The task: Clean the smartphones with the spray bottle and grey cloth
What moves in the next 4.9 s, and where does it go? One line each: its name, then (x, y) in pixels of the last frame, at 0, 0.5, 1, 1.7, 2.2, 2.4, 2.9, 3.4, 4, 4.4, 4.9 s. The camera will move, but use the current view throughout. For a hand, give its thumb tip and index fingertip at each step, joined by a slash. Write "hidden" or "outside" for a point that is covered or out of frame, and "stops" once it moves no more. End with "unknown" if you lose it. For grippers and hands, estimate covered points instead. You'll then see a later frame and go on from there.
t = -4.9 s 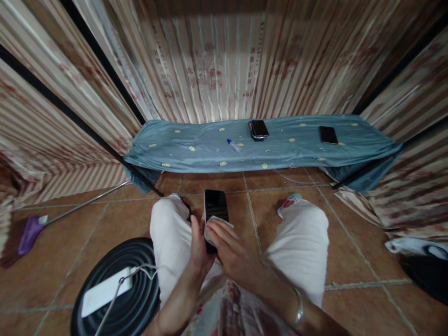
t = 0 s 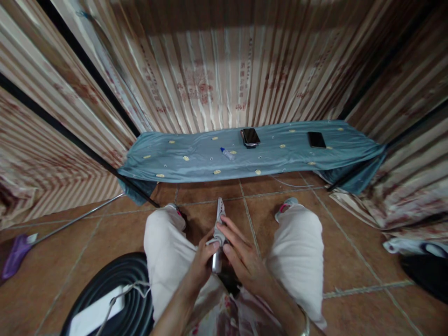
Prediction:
lavender smartphone: (218, 235) (224, 247) (222, 243) (230, 248) (227, 247) (226, 246) (225, 247) (215, 235) (212, 235) (215, 235) (222, 242)
grey cloth: (218, 237) (224, 216) (233, 217) (233, 213) (230, 219) (227, 226) (227, 219) (220, 229) (214, 239) (213, 236) (220, 225)
left hand: (221, 242)/(229, 233) (229, 253)/(234, 234) (216, 247)/(235, 239) (228, 243)/(232, 226) (227, 234)/(231, 224) (226, 234)/(227, 221) (222, 232)/(230, 230) (206, 216)/(221, 218) (205, 220)/(220, 225) (208, 219)/(219, 223) (215, 228)/(226, 230)
right hand: (226, 247)/(217, 223) (229, 224)/(222, 202) (234, 220)/(230, 204) (224, 226)/(225, 205) (224, 229)/(225, 204) (226, 233)/(223, 208) (228, 226)/(221, 207) (224, 243)/(213, 225) (218, 249)/(207, 229) (219, 246)/(207, 225) (224, 230)/(214, 214)

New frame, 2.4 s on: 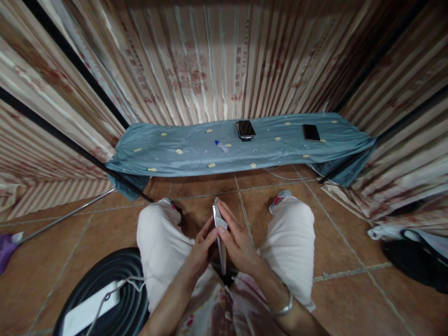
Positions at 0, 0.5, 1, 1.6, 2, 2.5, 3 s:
lavender smartphone: (221, 239) (219, 240) (209, 228) (206, 229) (209, 229) (216, 236) (216, 239)
grey cloth: (221, 220) (220, 213) (214, 223) (208, 233) (207, 230) (214, 219) (215, 221)
left hand: (220, 228)/(222, 215) (216, 226)/(224, 223) (200, 210)/(215, 212) (199, 214)/(214, 218) (202, 214)/(214, 217) (209, 222)/(220, 224) (211, 225)/(221, 226)
right hand: (220, 227)/(217, 202) (222, 219)/(215, 201) (218, 236)/(207, 219) (212, 243)/(201, 223) (213, 239)/(201, 220) (218, 224)/(208, 208) (221, 226)/(210, 212)

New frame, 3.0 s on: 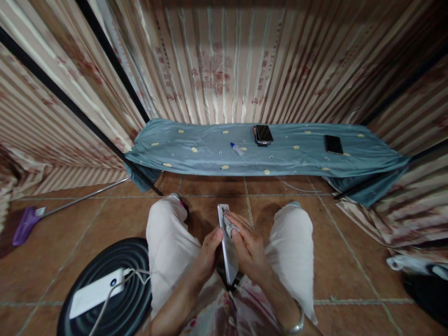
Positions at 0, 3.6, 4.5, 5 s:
grey cloth: (229, 226) (234, 216) (232, 224) (233, 224)
left hand: (225, 229)/(233, 231) (230, 235)/(238, 241) (229, 234)/(236, 230) (227, 229)/(234, 224)
right hand: (234, 231)/(224, 215) (238, 223)/(229, 207) (236, 231)/(224, 217) (237, 234)/(228, 218)

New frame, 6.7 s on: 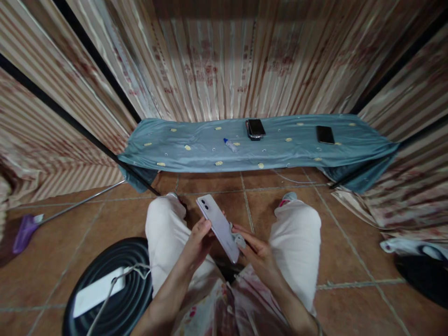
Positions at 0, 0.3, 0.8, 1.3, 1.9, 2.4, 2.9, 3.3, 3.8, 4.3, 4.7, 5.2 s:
lavender smartphone: (218, 228) (218, 231) (224, 242) (217, 234) (232, 252) (228, 248) (225, 241) (226, 246) (230, 257) (230, 257) (216, 238) (222, 232)
grey cloth: (239, 241) (232, 240) (225, 222) (226, 236) (221, 215) (226, 209) (229, 214) (231, 221) (231, 229) (230, 231) (224, 252) (234, 261)
left hand: (212, 221)/(222, 214) (212, 223)/(220, 219) (219, 232)/(225, 224) (211, 224)/(221, 222) (226, 234)/(234, 232) (222, 236)/(232, 230) (216, 229)/(221, 219) (220, 236)/(221, 216) (226, 250)/(226, 214) (224, 235)/(225, 218) (208, 216)/(207, 206) (230, 233)/(215, 205)
right hand: (238, 242)/(231, 230) (235, 250)/(226, 232) (225, 237)/(217, 215) (230, 259)/(217, 235) (226, 223)/(213, 206) (227, 209)/(219, 202) (225, 216)/(221, 206) (227, 220)/(223, 210) (226, 231)/(222, 223) (225, 233)/(219, 227) (223, 248)/(220, 244) (223, 242)/(219, 247)

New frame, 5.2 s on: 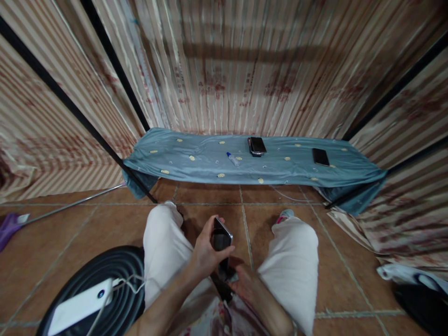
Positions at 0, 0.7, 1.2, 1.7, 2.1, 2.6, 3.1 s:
grey cloth: (233, 277) (231, 268) (235, 274) (239, 263) (241, 256) (234, 223) (225, 238)
left hand: (232, 246)/(218, 216) (226, 234)/(216, 217) (207, 217)/(216, 213) (207, 224)/(229, 227) (204, 225)/(227, 229) (212, 227)/(226, 225) (209, 224)/(231, 227)
right hand: (223, 255)/(218, 261) (221, 270)/(223, 273) (223, 270)/(227, 282) unknown

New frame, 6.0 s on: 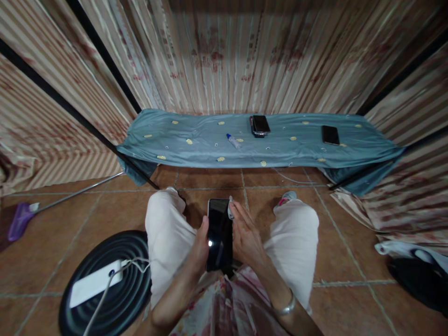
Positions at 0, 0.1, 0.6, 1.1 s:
lavender smartphone: (219, 234) (218, 233) (215, 229) (209, 217)
grey cloth: (230, 208) (230, 208) (228, 216) (227, 234)
left hand: (208, 213)/(223, 214) (208, 212)/(224, 213) (205, 209)/(220, 208) (196, 202)/(217, 200)
right hand: (237, 221)/(230, 201) (236, 222)/(230, 202) (234, 230)/(224, 212) (233, 250)/(221, 231)

